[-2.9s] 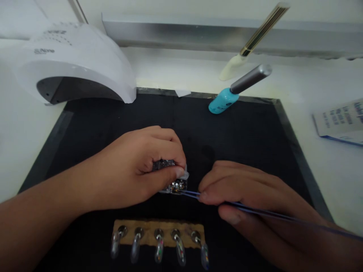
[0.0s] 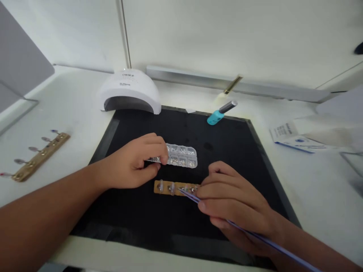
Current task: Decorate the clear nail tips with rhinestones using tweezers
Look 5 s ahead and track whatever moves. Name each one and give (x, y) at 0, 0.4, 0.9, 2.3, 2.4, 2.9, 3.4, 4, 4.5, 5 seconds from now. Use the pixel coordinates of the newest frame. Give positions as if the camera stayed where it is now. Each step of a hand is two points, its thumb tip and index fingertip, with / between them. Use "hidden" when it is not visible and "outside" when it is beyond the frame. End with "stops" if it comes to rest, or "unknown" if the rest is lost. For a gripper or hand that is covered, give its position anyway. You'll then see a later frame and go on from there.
purple-blue tweezers: (250, 233) (230, 219) (232, 216) (230, 208) (230, 208) (231, 208) (229, 207) stops
left hand: (155, 162)/(164, 166) (157, 166)/(169, 171) stops
right hand: (208, 209)/(199, 210) (203, 208)/(196, 206) (208, 207)/(198, 204) (210, 202)/(198, 196) (210, 201)/(198, 196) (210, 203)/(199, 198) (209, 205)/(197, 200) stops

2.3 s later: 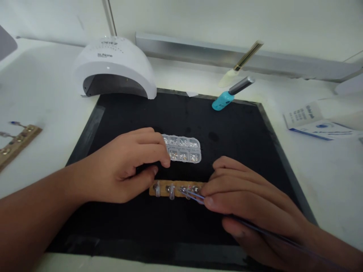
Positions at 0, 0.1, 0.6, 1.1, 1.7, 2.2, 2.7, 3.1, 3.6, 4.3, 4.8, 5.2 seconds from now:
purple-blue tweezers: (258, 229) (257, 228) (259, 228) (256, 227) (255, 226) (254, 225) (254, 226) (253, 225) (255, 227) (355, 163) (289, 142) (287, 135)
left hand: (150, 164)/(168, 170) (150, 164)/(168, 170) (149, 164)/(167, 170) (149, 164)/(167, 170) (149, 165)/(168, 171) (150, 164)/(168, 170) (149, 163)/(167, 170) (149, 164)/(167, 170) (149, 164)/(167, 170) (153, 148)/(164, 154) (161, 155)/(160, 149) (149, 157)/(154, 141)
right hand: (226, 218)/(206, 205) (226, 216)/(206, 204) (227, 219)/(207, 207) (226, 223)/(206, 209) (227, 222)/(206, 206) (223, 221)/(203, 208) (222, 219)/(204, 208) (219, 215)/(203, 206) (225, 218)/(206, 209) (289, 147)/(268, 148) (266, 125)/(242, 132) (258, 123)/(238, 122)

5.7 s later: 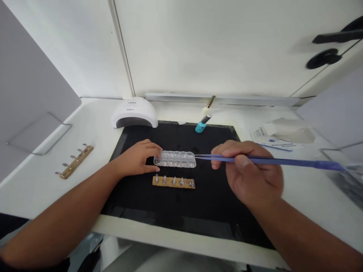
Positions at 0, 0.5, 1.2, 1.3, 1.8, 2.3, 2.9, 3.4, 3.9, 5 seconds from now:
purple-blue tweezers: (264, 161) (191, 141) (185, 138) (185, 138) (184, 149) (182, 151) stops
clear plastic rhinestone compartment box: (175, 159) (172, 158) (170, 158) (170, 158) stops
left hand: (159, 167)/(159, 160) (159, 167)/(158, 161) (160, 161)/(158, 162) (160, 158)/(159, 160) (160, 154)/(160, 156) stops
right hand: (231, 151)/(221, 154) (174, 144)/(173, 151) (171, 144)/(172, 150) (171, 143)/(172, 150) (170, 156)/(163, 156) (169, 157)/(165, 159) stops

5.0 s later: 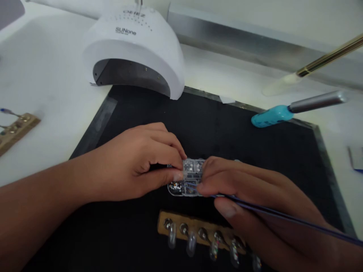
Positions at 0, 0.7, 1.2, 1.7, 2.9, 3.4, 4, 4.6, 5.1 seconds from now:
purple-blue tweezers: (275, 214) (284, 211) hidden hidden hidden hidden hidden hidden hidden
clear plastic rhinestone compartment box: (195, 178) (199, 179) (205, 178) (215, 201) (219, 200) stops
left hand: (184, 172)/(183, 177) (182, 172)/(181, 176) (178, 177)/(179, 179) (162, 203)/(173, 228) (166, 247)/outside (164, 247)/outside (163, 242)/outside (164, 243)/outside (166, 245)/outside
right hand: (211, 194)/(197, 198) (224, 192)/(212, 198) unknown

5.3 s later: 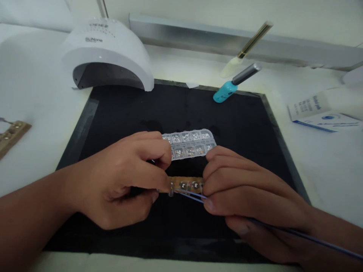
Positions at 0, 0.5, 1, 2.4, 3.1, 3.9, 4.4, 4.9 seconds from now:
purple-blue tweezers: (269, 227) (269, 230) (273, 230) (271, 141) (220, 141) (217, 143) stops
clear plastic rhinestone compartment box: (184, 145) (184, 145) (184, 145) (180, 145) (171, 140) stops
left hand: (151, 184)/(164, 200) (152, 184)/(165, 198) (151, 182)/(163, 196) (159, 143)/(167, 144) (158, 141)/(167, 145) stops
right hand: (227, 225)/(205, 215) (218, 221)/(204, 215) (236, 233)/(211, 219) (204, 151)/(192, 163) (185, 148)/(175, 150) (184, 151)/(179, 155) (182, 151)/(176, 152) (180, 152)/(177, 157)

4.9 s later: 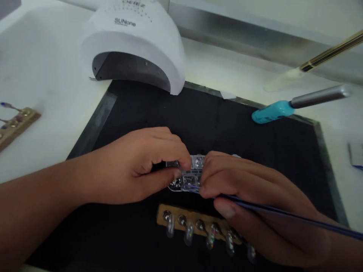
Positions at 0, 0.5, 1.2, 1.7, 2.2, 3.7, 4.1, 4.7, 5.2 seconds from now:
clear plastic rhinestone compartment box: (196, 173) (196, 174) (195, 173) (195, 172) (194, 173) (207, 189) (201, 201) (203, 182) (202, 181)
left hand: (178, 166)/(190, 176) (177, 167)/(190, 177) (179, 167)/(189, 177) (177, 166)/(189, 176) (179, 166)/(189, 176) (165, 184)/(187, 185) (155, 177)/(176, 193) (159, 171)/(177, 181) (159, 167)/(176, 176)

